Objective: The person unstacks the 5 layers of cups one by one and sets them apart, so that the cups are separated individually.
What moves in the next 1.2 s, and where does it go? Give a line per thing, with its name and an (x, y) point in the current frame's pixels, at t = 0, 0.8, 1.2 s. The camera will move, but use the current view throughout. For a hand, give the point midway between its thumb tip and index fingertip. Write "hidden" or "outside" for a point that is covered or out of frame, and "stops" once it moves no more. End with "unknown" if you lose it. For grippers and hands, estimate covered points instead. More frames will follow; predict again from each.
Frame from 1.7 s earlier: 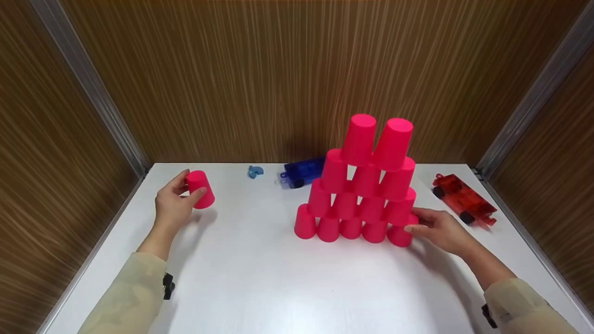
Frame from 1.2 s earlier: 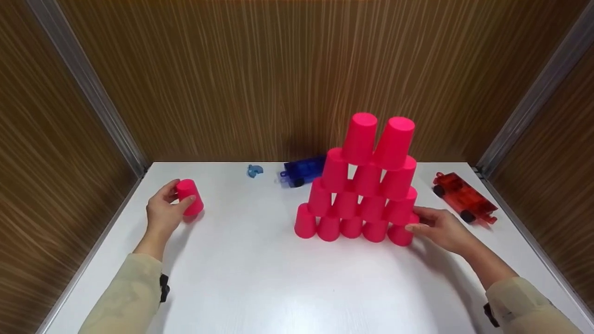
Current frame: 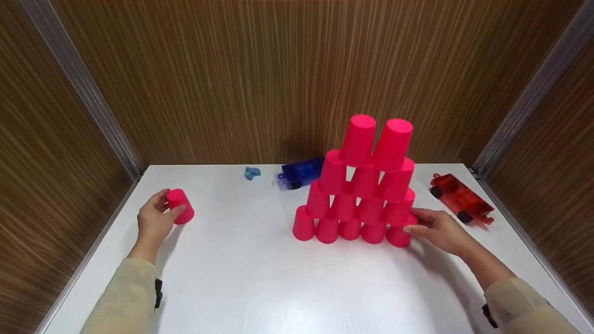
left hand: (181, 196) (176, 177) unknown

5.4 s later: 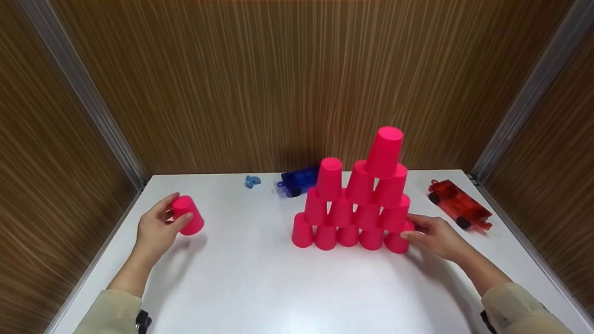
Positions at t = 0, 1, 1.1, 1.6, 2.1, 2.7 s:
pink plastic cup: (187, 215) (171, 235) stops
left hand: (189, 201) (173, 222) (173, 222) (173, 223) (173, 222) (165, 207)

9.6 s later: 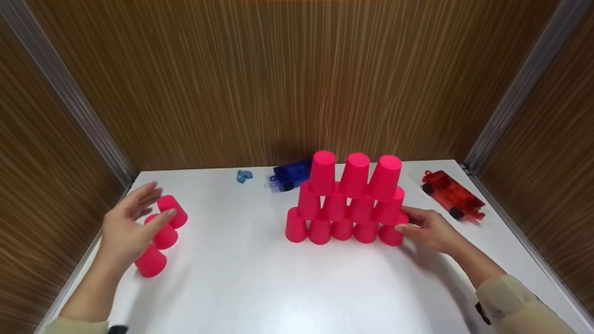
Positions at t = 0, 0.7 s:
left hand: (172, 193) (303, 150)

